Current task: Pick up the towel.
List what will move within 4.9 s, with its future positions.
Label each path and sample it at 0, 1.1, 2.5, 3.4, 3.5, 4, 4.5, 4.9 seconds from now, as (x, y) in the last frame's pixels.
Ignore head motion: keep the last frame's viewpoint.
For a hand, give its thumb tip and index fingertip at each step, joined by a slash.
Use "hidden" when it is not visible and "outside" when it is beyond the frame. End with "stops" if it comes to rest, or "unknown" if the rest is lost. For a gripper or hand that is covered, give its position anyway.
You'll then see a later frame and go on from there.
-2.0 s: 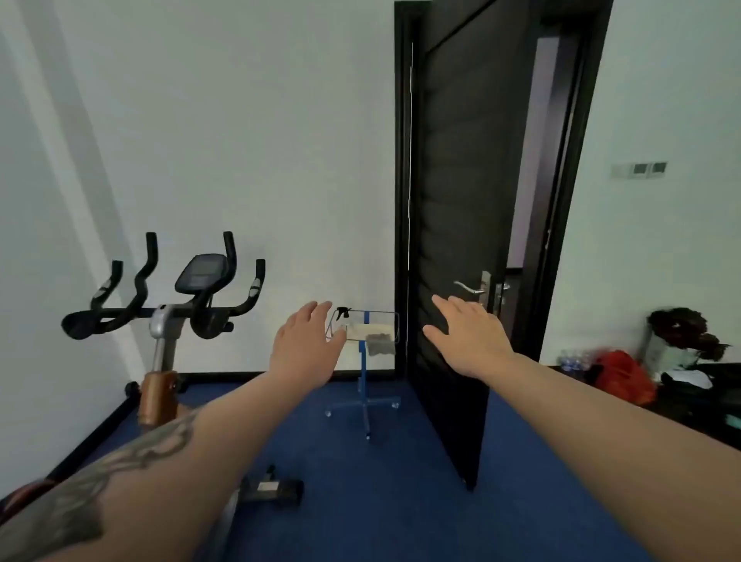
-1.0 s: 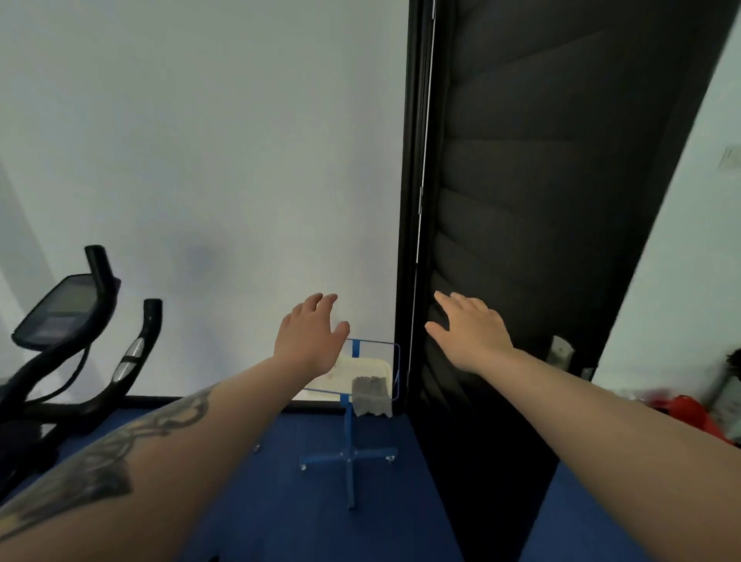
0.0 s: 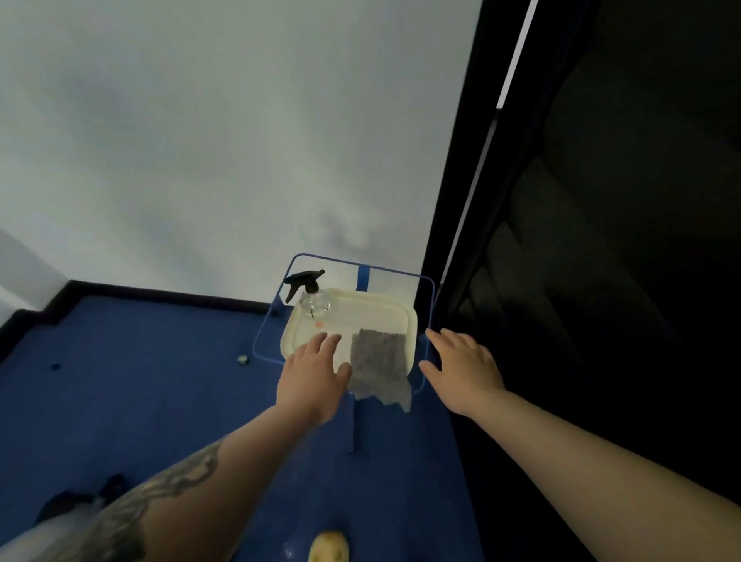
gray towel: (380, 367) (380, 367) (354, 265) (335, 200) (343, 196) (343, 185) (190, 255) outside
left hand: (346, 359)/(336, 329) (353, 382)/(353, 360) (329, 235)/(315, 224) (305, 118)/(310, 153) (298, 100)/(328, 142) (214, 14)/(298, 110) outside unknown
right hand: (422, 354)/(429, 322) (407, 380)/(399, 382) (380, 210)/(352, 184) (334, 133)/(340, 136) (330, 118)/(328, 126) (302, 108)/(302, 96) (77, 185)/(79, 189) outside

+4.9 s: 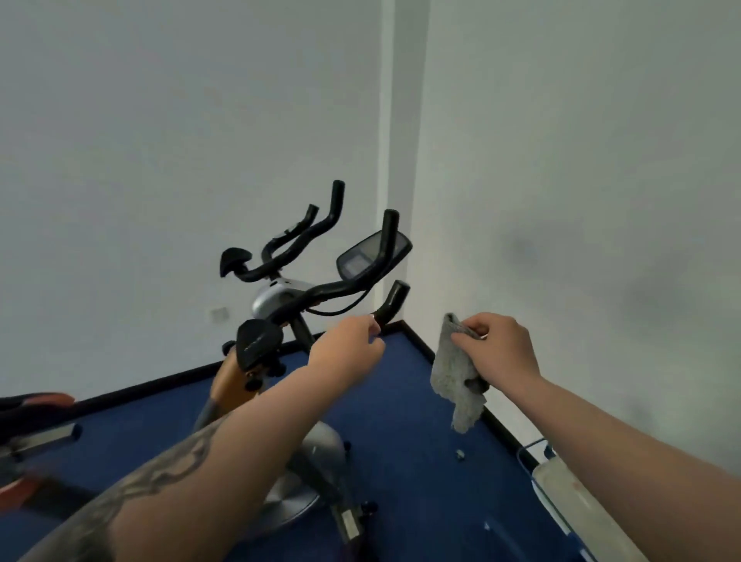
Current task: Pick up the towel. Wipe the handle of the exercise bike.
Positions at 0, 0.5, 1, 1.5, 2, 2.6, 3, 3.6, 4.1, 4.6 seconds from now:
gray towel: (459, 373) (316, 375) (277, 372) (250, 320) (261, 336) (265, 321) (259, 333) (263, 324) (272, 338) (272, 340)
left hand: (377, 336)/(378, 327) (217, 339)/(231, 328) (212, 339)/(226, 329) (214, 338)/(224, 330) (230, 329)/(244, 319) (233, 338)/(247, 326) (232, 339)/(245, 325) (235, 327)/(244, 320) (248, 331)/(250, 322) (247, 334)/(247, 320)
right hand: (455, 333)/(455, 333) (312, 326)/(316, 324) (275, 329)/(277, 330) (243, 323)/(246, 313) (236, 348)/(256, 337) (246, 327)/(251, 325) (242, 344)/(245, 341) (261, 297)/(261, 297) (268, 330)/(269, 329) (266, 331)/(270, 331)

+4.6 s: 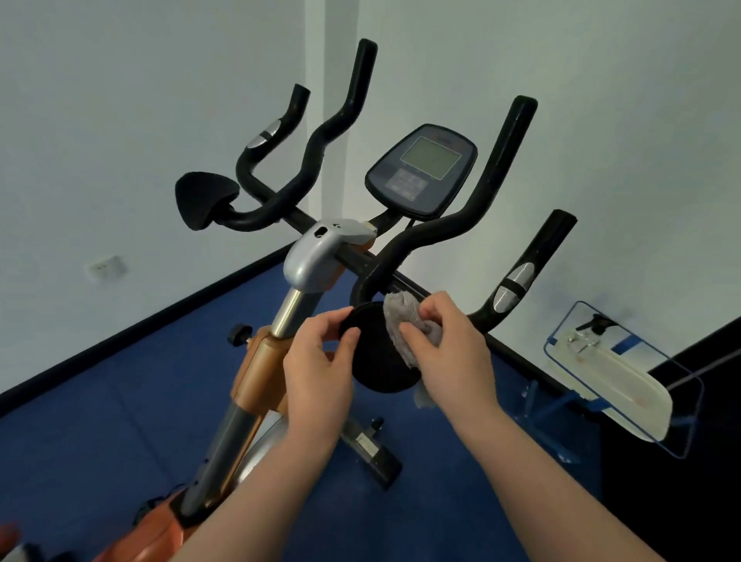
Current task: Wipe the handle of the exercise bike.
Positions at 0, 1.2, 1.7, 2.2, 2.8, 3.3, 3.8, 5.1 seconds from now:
gray towel: (409, 330) (388, 328) (376, 319) (396, 340) (435, 350) (463, 293) (446, 323) (461, 336)
left hand: (356, 329)/(356, 308) (342, 337)/(349, 318) (342, 337)/(351, 318) (343, 336)/(350, 317) (358, 342)/(342, 312) (392, 298)/(398, 289) (392, 300)/(397, 292) (391, 299)/(394, 300)
right hand: (402, 321)/(418, 321) (360, 371)/(365, 367) (370, 352)/(374, 329) (382, 345)/(381, 326) (418, 338)/(429, 329) (458, 274)/(458, 263) (434, 325)/(434, 310) (429, 311)/(431, 303)

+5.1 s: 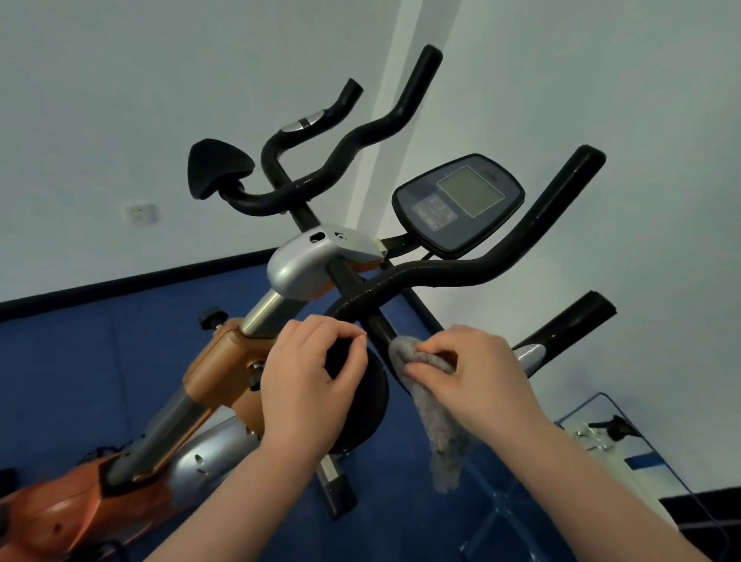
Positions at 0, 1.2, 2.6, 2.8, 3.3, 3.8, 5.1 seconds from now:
gray towel: (432, 406) (551, 347) (590, 321) (538, 374) (493, 370) (475, 367) (392, 352)
left hand: (360, 337)/(363, 339) (463, 345)/(467, 350) (464, 329)/(469, 341) (460, 327)/(467, 342) (440, 319)/(453, 327) (344, 334)/(362, 324) (334, 332)/(350, 325)
right hand: (404, 364)/(411, 354) (546, 345)/(544, 332) (619, 296)/(622, 288) (560, 353)/(557, 349) (486, 367)/(491, 357) (475, 393)/(454, 365) (369, 319)/(411, 344)

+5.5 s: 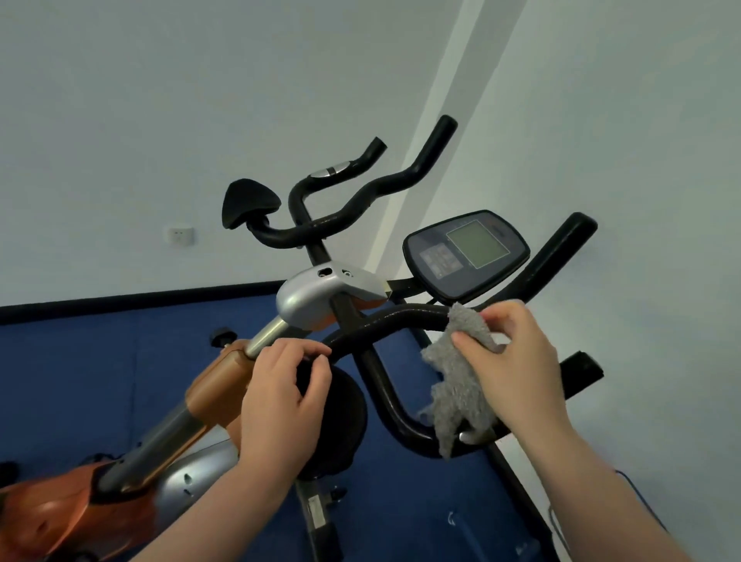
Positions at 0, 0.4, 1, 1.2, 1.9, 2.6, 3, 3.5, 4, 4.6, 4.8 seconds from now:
gray towel: (459, 371) (422, 313) (393, 323) (432, 312) (361, 305) (317, 337) (314, 338) (467, 331) (512, 299) (539, 270) (535, 283)
left hand: (323, 360)/(334, 355) (323, 359)/(325, 355) (324, 361)/(320, 359) (326, 362)/(312, 362) (324, 359)/(307, 361) (321, 362)/(303, 367) (323, 360)/(307, 366) (367, 316)/(370, 305) (408, 313)/(419, 304) (415, 335)/(425, 315) (415, 338)/(428, 319)
right hand: (453, 328)/(472, 324) (405, 317)/(417, 299) (385, 332)/(387, 321) (435, 302)/(439, 288) (355, 320)/(354, 306) (332, 349)/(311, 350) (326, 351)/(300, 356) (481, 318)/(457, 303) (528, 314)/(503, 293) (548, 266)/(537, 253) (555, 267)/(532, 249)

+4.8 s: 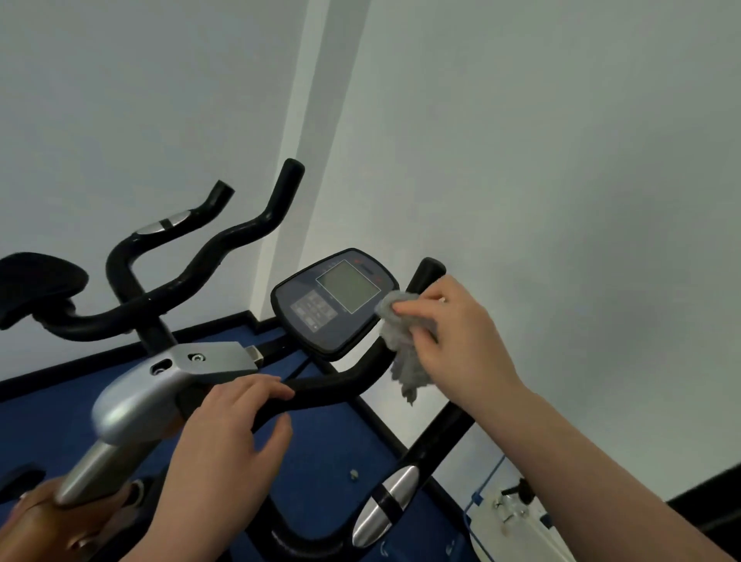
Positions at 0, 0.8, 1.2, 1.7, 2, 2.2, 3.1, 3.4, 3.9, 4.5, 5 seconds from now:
gray towel: (402, 336) (421, 297) (371, 367) (378, 353) (396, 341) (386, 337) (369, 342) (281, 369) (287, 388) (190, 486) (204, 417)
left hand: (288, 428)/(298, 402) (289, 421)/(298, 403) (289, 418)/(300, 402) (288, 417)/(296, 401) (286, 416)/(296, 401) (284, 415)/(294, 399) (225, 438)/(229, 422) (185, 462)/(193, 451) (159, 483)/(170, 469) (123, 544)/(133, 512) (169, 483)/(179, 463)
right hand: (417, 317)/(393, 301) (445, 282)/(458, 248) (392, 366)/(390, 332) (362, 379)/(372, 329) (391, 350)/(384, 319) (388, 349)/(377, 328) (382, 356)/(368, 332) (286, 393)/(275, 357) (283, 382)/(290, 358) (181, 491)/(146, 488) (200, 419)/(175, 417)

